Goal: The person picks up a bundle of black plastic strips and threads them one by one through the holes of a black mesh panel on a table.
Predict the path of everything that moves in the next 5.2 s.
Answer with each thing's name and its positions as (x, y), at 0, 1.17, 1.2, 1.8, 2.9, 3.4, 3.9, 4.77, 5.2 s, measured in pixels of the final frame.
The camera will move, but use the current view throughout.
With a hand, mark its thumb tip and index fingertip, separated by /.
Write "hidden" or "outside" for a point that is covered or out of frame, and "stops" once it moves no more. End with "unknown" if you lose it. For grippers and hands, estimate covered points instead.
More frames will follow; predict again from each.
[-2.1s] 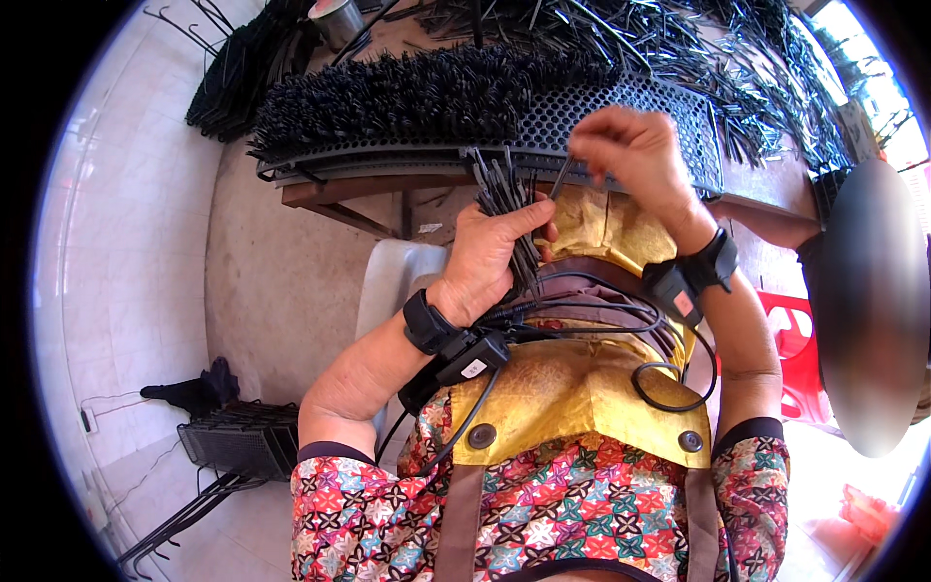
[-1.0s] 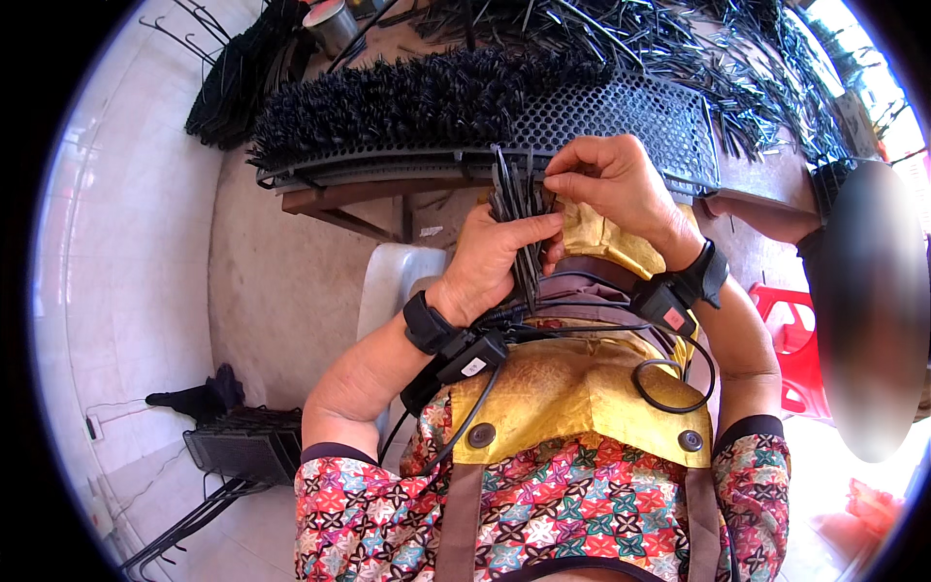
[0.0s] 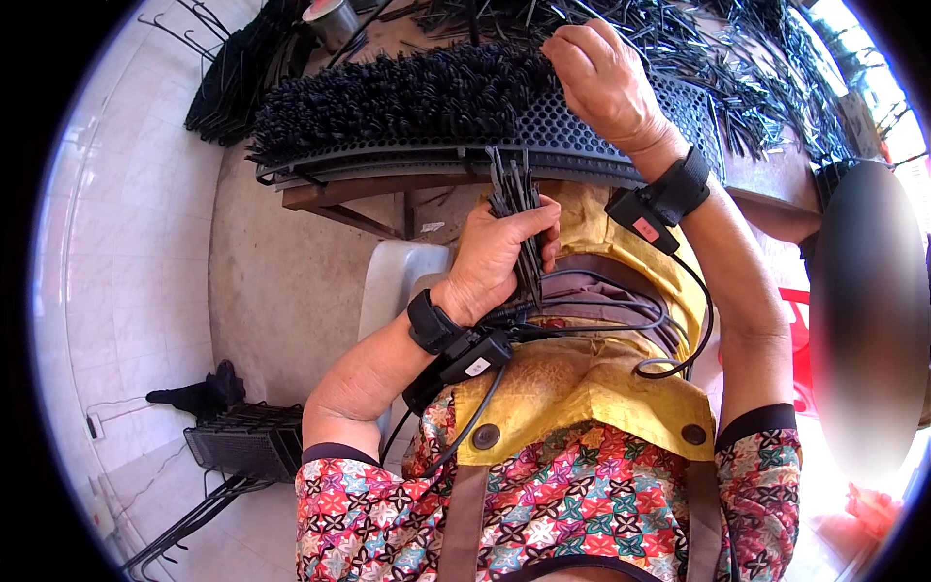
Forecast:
bundle of black plastic strips: (519, 220) (530, 227) (530, 228) (534, 236) (517, 223) (517, 222) (512, 220) (529, 233) (525, 229)
black plastic strip: hidden hidden hidden hidden hidden hidden hidden (570, 217) (588, 180)
left hand: (555, 210)/(551, 208) (564, 220)/(568, 216) (564, 220)/(568, 217) (566, 228)/(572, 222) (543, 209)/(541, 204) (548, 207)/(543, 202) (542, 204)/(537, 200) (563, 218)/(569, 212) (557, 224)/(561, 217)
right hand: (558, 68)/(550, 51) (542, 67)/(534, 67) (541, 70)/(532, 69) (571, 210)/(570, 193) (619, 75)/(629, 55) (559, 82)/(541, 55) (555, 94)/(561, 75) (583, 191)/(582, 173) (622, 148)/(620, 136)

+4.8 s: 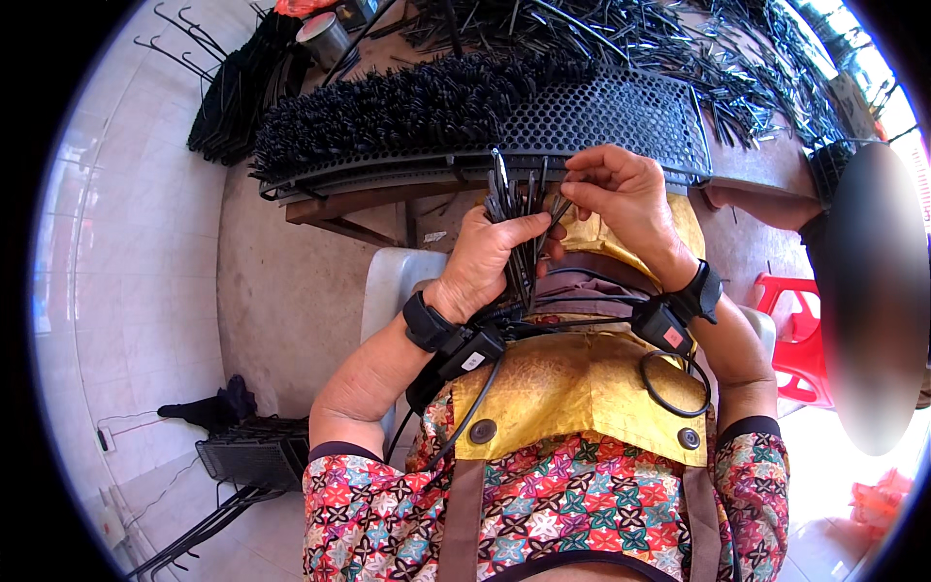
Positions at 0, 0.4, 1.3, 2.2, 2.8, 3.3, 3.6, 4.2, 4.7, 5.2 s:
bundle of black plastic strips: (516, 233) (513, 229) (510, 228) (509, 228) (516, 229) (520, 230) (525, 226) (517, 234) (522, 235) (536, 253)
black plastic strip: (556, 215) (571, 178) hidden hidden hidden hidden hidden hidden hidden hidden
black plastic strip: hidden hidden (547, 185) (546, 184) (563, 203) (574, 205) (573, 216) hidden hidden hidden
left hand: (548, 216)/(555, 210) (543, 222)/(547, 215) (536, 211)/(536, 204) (536, 208)/(536, 202) (548, 216)/(552, 211) (555, 224)/(557, 221) (558, 239)/(553, 237) (531, 196)/(549, 198) (553, 220)/(557, 213) (565, 246)/(568, 238)
right hand: (567, 189)/(565, 172) (602, 144)/(599, 133) (535, 64)/(524, 51) (523, 84)/(509, 71) (559, 167)/(558, 162) (595, 176)/(592, 171) (592, 192)/(586, 180) (576, 265)/(565, 230) (567, 199)/(579, 173) (582, 222)/(579, 197)

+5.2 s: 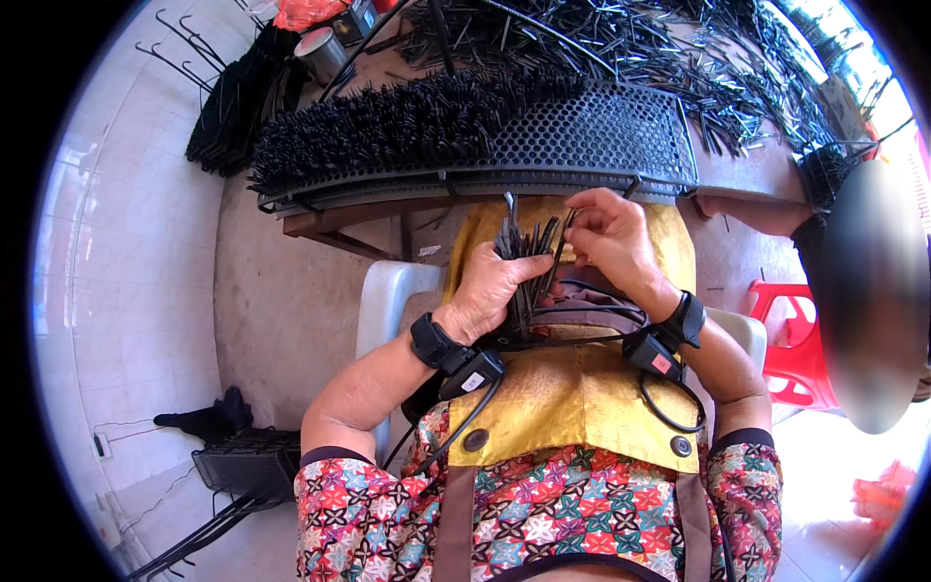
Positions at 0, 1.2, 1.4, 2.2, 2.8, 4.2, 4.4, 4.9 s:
bundle of black plastic strips: (524, 265) (507, 245) (505, 246) (504, 242) (491, 236) stops
left hand: (552, 258)/(556, 250) (531, 239)/(529, 224) (531, 240)/(531, 226) (527, 233)/(528, 220) (509, 216)/(514, 210) (522, 224)/(519, 213) (525, 224)/(522, 213) (514, 217)/(519, 211)
right hand: (569, 234)/(566, 210) (571, 67)/(571, 44) (564, 70)/(560, 48) (534, 102)/(535, 83) (582, 168)/(584, 157) (566, 76)/(571, 61) (541, 89)/(543, 78) (569, 118)/(570, 107)

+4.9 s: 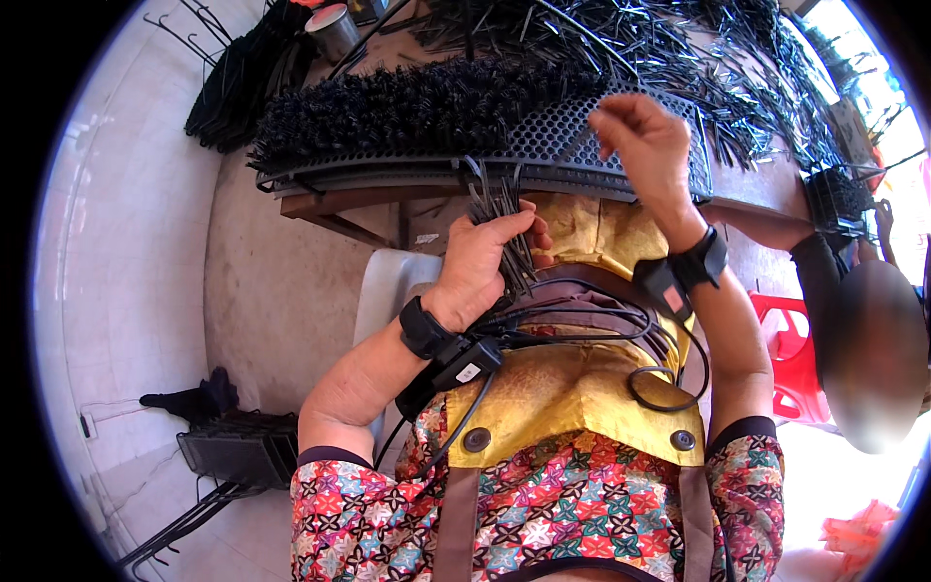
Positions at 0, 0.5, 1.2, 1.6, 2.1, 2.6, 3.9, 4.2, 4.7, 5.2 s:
bundle of black plastic strips: (506, 233) (514, 235) (517, 239) (515, 239) (519, 243) (537, 252) (496, 258) (496, 233) (496, 229) (524, 267)
black plastic strip: hidden hidden (538, 193) (579, 125) hidden hidden hidden hidden hidden hidden
black plastic strip: hidden hidden hidden hidden (509, 183) (547, 203) hidden hidden hidden hidden
left hand: (529, 214)/(534, 207) (538, 218)/(543, 213) (541, 225)/(547, 217) (539, 220)/(545, 215) (548, 225)/(553, 219) (572, 254)/(579, 247) (518, 240)/(528, 230) (521, 252)/(520, 251) (535, 257)/(544, 257) (560, 253)/(565, 238)
right hand: (594, 118)/(595, 106) (562, 83)/(562, 65) (548, 152)/(545, 149) (614, 99)/(613, 93) (573, 95)/(568, 86) (555, 165)/(550, 162) (509, 152)/(522, 145) (508, 229)/(519, 221) (541, 235)/(542, 221) (567, 235)/(567, 226)

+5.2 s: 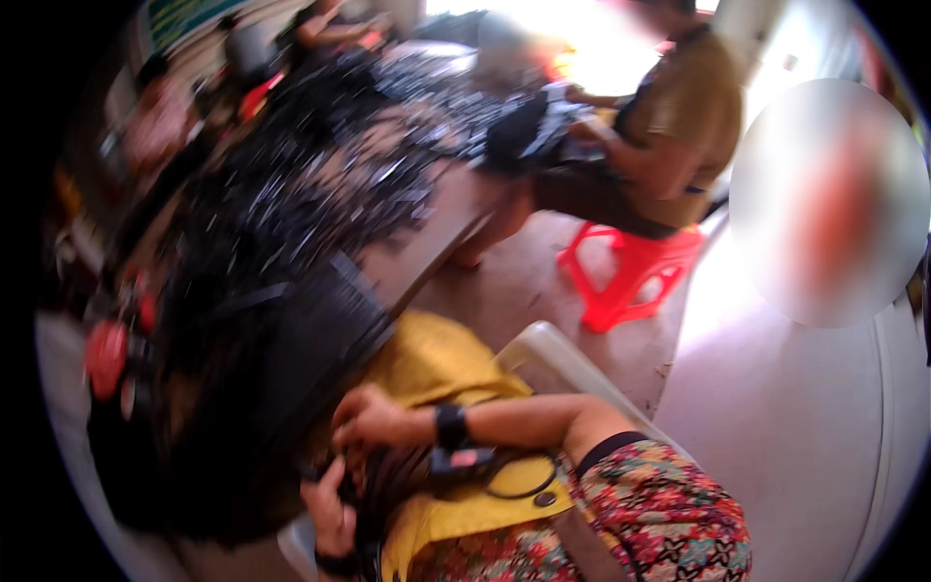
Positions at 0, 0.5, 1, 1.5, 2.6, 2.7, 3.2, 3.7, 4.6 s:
bundle of black plastic strips: (335, 480) (346, 483) (327, 470) (318, 471) stops
black plastic strip: hidden (339, 437) (263, 360) hidden hidden hidden hidden hidden hidden
left hand: (342, 453)/(338, 441) (348, 462)/(352, 458) (325, 450)/(325, 437) (319, 447)/(321, 443) (310, 448)/(316, 440) (312, 449)/(319, 441) (307, 450)/(310, 437) stops
right hand: (339, 436)/(338, 427) (326, 403)/(322, 398) (259, 337)/(255, 319) (248, 371)/(248, 360) (314, 438)/(309, 424) (307, 429)/(304, 417) (254, 348)/(251, 333) (258, 393)/(269, 382) (245, 384)/(236, 380)

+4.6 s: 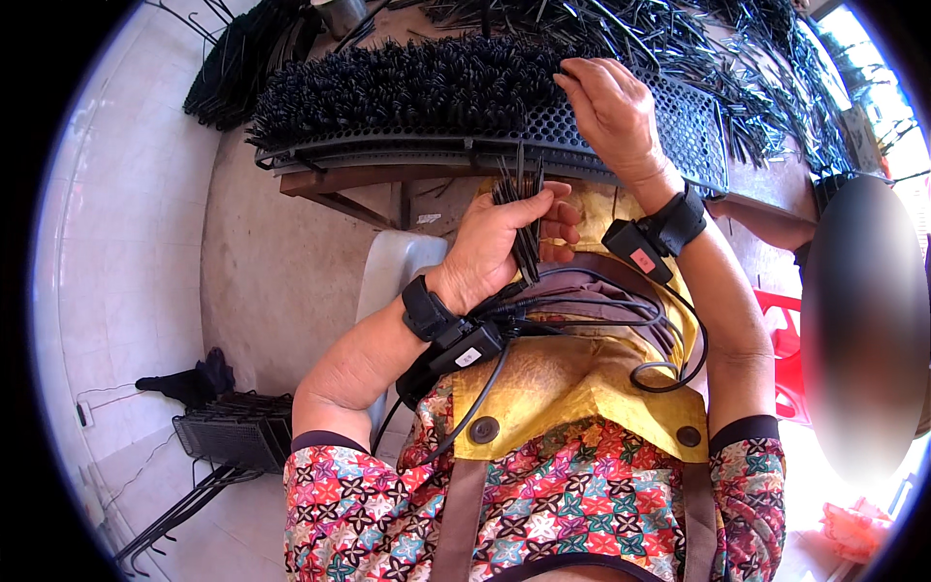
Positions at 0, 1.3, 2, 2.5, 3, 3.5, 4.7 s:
left hand: (545, 191)/(567, 192) (529, 178)/(558, 187) (562, 221)/(573, 223) (545, 201)/(556, 205) (545, 199)/(555, 203) (548, 196)/(560, 195) (553, 199)/(573, 202)
right hand: (564, 81)/(564, 69) (578, 282)/(562, 250) (607, 156)/(603, 158) (582, 70)/(586, 60) (547, 95)/(544, 75) (566, 157)/(568, 149) (555, 182)/(552, 154)

